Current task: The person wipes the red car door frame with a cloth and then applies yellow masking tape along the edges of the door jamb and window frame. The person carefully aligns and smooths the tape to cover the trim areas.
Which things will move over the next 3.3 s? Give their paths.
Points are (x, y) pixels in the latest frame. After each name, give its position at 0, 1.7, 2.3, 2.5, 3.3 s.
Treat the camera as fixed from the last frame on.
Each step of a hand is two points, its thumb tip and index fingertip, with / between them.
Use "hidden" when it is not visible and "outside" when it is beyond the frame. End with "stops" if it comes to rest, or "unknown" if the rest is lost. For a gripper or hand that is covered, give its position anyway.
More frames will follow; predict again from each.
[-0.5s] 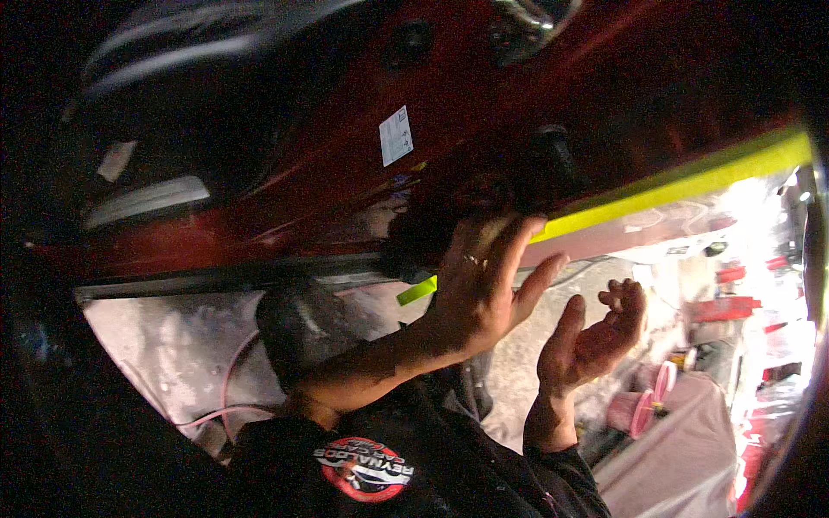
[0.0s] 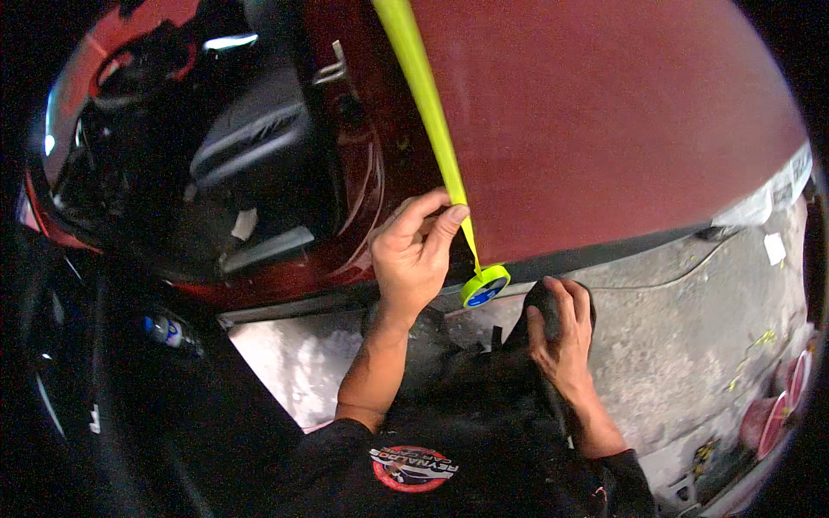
long strip of yellow masking tape: (429, 110) (454, 198) stops
short piece of yellow masking tape: hidden (503, 276) (499, 312) (459, 310) (498, 315)
left hand: (460, 210)/(450, 193) (495, 277)/(503, 297) (484, 318)/(491, 319) (454, 303)/(472, 299) (471, 307)/(496, 299)
right hand: (539, 312)/(551, 279) (533, 290)/(494, 263) (538, 293)/(498, 263) (509, 320)/(481, 282) (517, 344)/(506, 312)

